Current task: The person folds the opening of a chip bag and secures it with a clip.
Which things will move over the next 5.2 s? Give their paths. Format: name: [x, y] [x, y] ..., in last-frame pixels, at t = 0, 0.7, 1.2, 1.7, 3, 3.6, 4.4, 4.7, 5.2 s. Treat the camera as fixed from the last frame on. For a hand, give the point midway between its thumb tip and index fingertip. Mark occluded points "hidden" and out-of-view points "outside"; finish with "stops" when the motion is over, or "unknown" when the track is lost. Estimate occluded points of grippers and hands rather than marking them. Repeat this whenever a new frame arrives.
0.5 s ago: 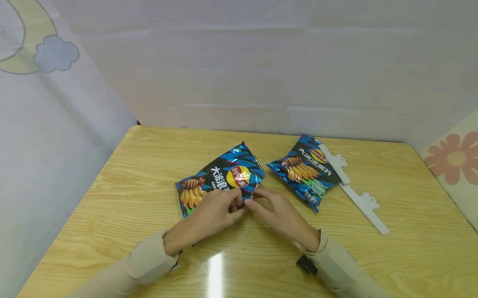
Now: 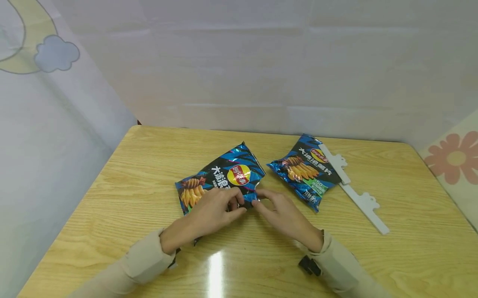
blue and black chip bag: [220, 188] [224, 190] [229, 192] [234, 197] [245, 206] [245, 206] [245, 207] [244, 208] [245, 216]
left hand: [249, 209] [226, 185] [217, 176] [219, 178] [224, 186] [227, 174] [228, 161] [225, 163] [221, 171]
right hand: [255, 197] [261, 198] [267, 197] [276, 192] [283, 183] [283, 184] [277, 185] stops

